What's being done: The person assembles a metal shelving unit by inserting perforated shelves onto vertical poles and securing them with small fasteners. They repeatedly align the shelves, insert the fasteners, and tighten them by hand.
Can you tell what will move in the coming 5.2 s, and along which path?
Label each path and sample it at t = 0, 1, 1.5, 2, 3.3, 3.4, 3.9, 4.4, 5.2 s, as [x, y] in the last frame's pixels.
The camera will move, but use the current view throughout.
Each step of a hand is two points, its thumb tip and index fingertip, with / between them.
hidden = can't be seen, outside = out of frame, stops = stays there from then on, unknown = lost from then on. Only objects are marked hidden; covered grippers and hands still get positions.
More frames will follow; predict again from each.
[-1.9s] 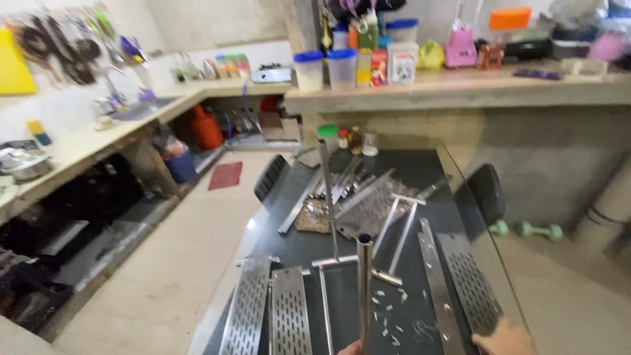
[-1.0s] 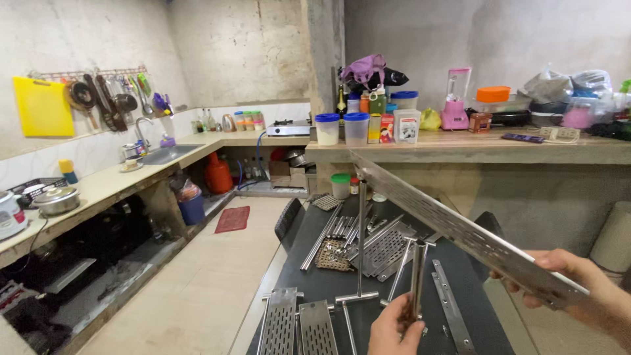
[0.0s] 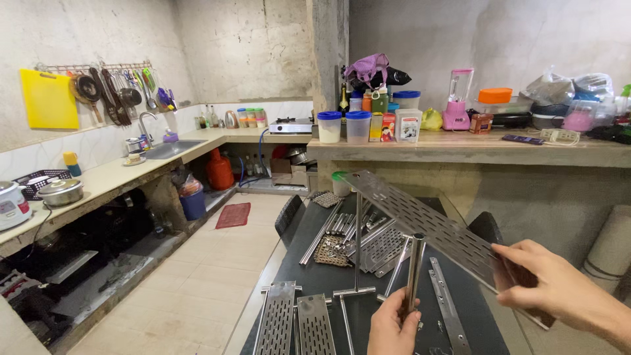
perforated steel shelf plate: [444, 237] [408, 174] [350, 143] [372, 137] [415, 198] [409, 199] [391, 201] [392, 195] [403, 226]
steel frame with two upright poles: [411, 291] [409, 324] [409, 324] [409, 324] [408, 319] [413, 331] [414, 334] [417, 323] [427, 315]
left hand: [416, 315]/[409, 288] [315, 178]/[334, 180] [317, 167]/[316, 161] [364, 178]/[358, 169] [418, 294]/[414, 268] [423, 297]/[418, 270] [428, 296]/[421, 267] [427, 297]/[422, 269] [364, 232]/[360, 216]
right hand: [502, 296]/[501, 255] [488, 253]/[487, 183] [415, 156]/[426, 139] [386, 150]/[377, 154] [424, 184]/[421, 183] [417, 182]/[418, 183] [403, 187]/[402, 188] [404, 180]/[403, 183] [414, 207]/[408, 208]

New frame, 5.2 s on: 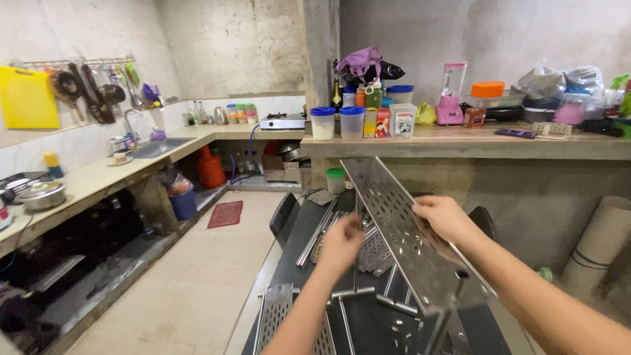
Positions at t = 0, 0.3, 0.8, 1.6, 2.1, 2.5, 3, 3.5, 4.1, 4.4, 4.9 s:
perforated steel shelf plate: [404, 229] [405, 230] [407, 244] [384, 337] [374, 350] [373, 345] [369, 330] [370, 327] [364, 315] stops
steel frame with two upright poles: [439, 330] [487, 315] [526, 342] outside outside [451, 344] [403, 301] [388, 288] [402, 268] stops
small steel screw: hidden hidden hidden hidden hidden hidden hidden hidden [398, 328] outside outside
small cylindrical steel nut: hidden hidden hidden hidden hidden hidden hidden hidden [396, 329] outside outside
left hand: [363, 237]/[359, 219] [365, 185]/[363, 177] [356, 183]/[363, 182] outside/[371, 351] outside outside outside outside outside outside outside
right hand: [415, 209]/[408, 209] [422, 215]/[411, 213] [424, 234]/[417, 231] [397, 327]/[394, 319] outside/[394, 349] outside outside [414, 340]/[412, 336] [400, 333]/[401, 332] outside outside

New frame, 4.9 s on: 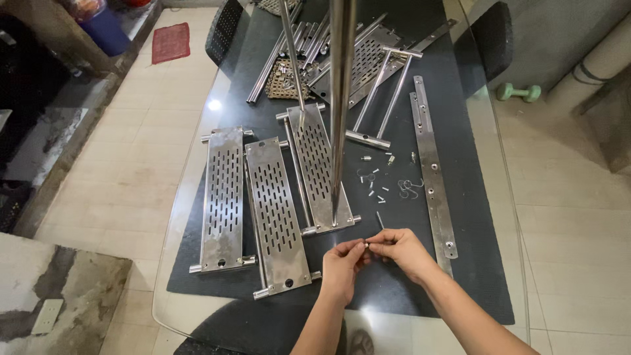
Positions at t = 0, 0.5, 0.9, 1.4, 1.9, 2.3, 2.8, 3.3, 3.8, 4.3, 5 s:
steel frame with two upright poles: [339, 108] [339, 108] [339, 108] [339, 108] [328, 113] [328, 112] [328, 108] [323, 104] [322, 103] [324, 100] [320, 98]
small steel screw: [368, 243] [373, 237] [373, 220] [350, 210] [346, 209] [346, 205] [346, 205] [347, 207] stops
small cylindrical steel nut: [364, 245] [353, 245] [350, 239] [349, 227] [349, 221] [348, 221] [346, 221] stops
left hand: [360, 245]/[364, 243] [346, 243]/[356, 241] [347, 241]/[350, 235] [349, 228]/[350, 223] [349, 225]/[350, 218] [346, 223]/[349, 217] [344, 223]/[346, 219] [348, 222]/[343, 222] [349, 218]/[344, 224] stops
right hand: [371, 246]/[367, 244] [382, 227]/[381, 233] [378, 217]/[375, 219] [350, 207]/[351, 207] [345, 204]/[347, 206] [346, 202]/[348, 202] [345, 201]/[347, 202] [346, 204]/[347, 205] stops

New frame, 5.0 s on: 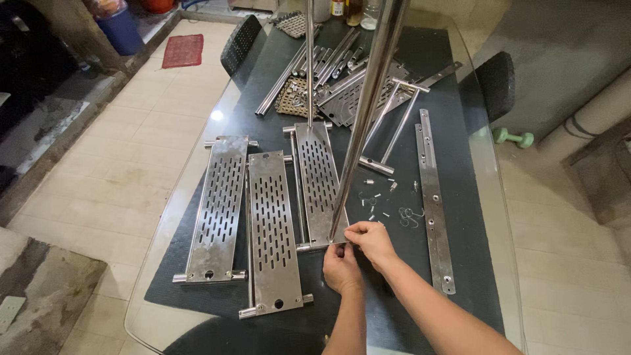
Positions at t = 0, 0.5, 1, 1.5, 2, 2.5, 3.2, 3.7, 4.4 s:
steel frame with two upright poles: [362, 120] [362, 120] [368, 117] [368, 118] [375, 116] [377, 115] [352, 125] stops
left hand: [348, 242]/[344, 248] [348, 241]/[342, 244] [348, 241]/[343, 244] [347, 243]/[341, 243] [347, 243]/[341, 241] [346, 243]/[342, 243] [344, 256]/[339, 249] [356, 252]/[350, 242] [345, 252]/[342, 248]

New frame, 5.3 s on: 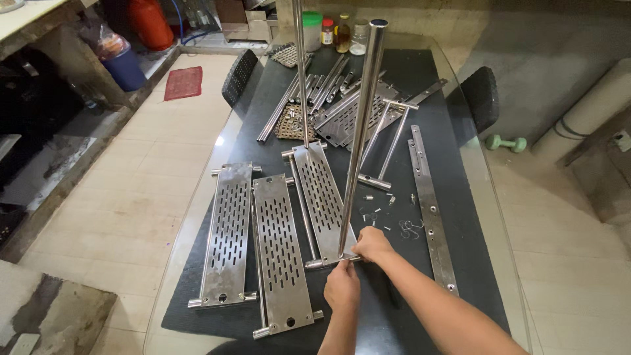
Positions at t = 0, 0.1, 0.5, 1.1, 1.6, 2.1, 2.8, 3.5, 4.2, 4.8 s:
steel frame with two upright poles: [358, 143] [358, 145] [357, 141] [354, 142] [359, 139] [369, 138] [376, 141] [381, 139] [366, 138] [361, 136]
black-handled screwdriver: [391, 293] [391, 293] [391, 293] [391, 293] [391, 293] [389, 243] [367, 242] [360, 236] stops
left hand: [350, 264]/[349, 263] [350, 265]/[349, 263] [357, 270]/[355, 255] [362, 278]/[359, 250] [363, 276]/[358, 252] [366, 277]/[360, 251] [362, 278]/[360, 251] [357, 254]/[360, 257] stops
right hand: [354, 250]/[361, 250] [354, 250]/[361, 251] [356, 247]/[361, 247] [360, 245]/[360, 248] [379, 260]/[385, 254] [406, 255]/[394, 239] [383, 245]/[373, 241] [379, 235]/[348, 227] [368, 239]/[361, 231] [370, 237]/[355, 227]

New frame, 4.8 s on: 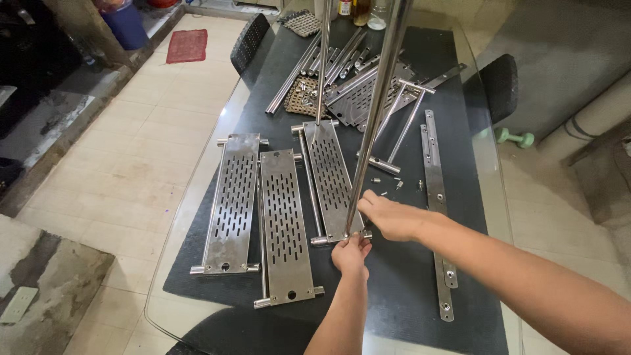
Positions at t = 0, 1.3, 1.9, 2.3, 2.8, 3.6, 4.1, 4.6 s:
steel frame with two upright poles: [373, 118] [366, 122] [368, 122] [367, 122] [367, 122] [361, 113] stops
black-handled screwdriver: [368, 217] [365, 217] [367, 218] [366, 219] [365, 220] [414, 223] [404, 254] hidden
left hand: [356, 234]/[358, 236] [355, 233]/[358, 236] [357, 234]/[358, 236] [356, 233]/[357, 235] [354, 234]/[357, 235] [357, 232]/[360, 237] [397, 218]/[395, 216] [419, 192]/[416, 185]
right hand: [376, 221]/[362, 210] [368, 218]/[363, 208] [372, 218]/[365, 209] [371, 220]/[364, 212] [366, 223]/[366, 215] [409, 228]/[410, 221] [396, 258]/[401, 244] [400, 264]/[405, 249]

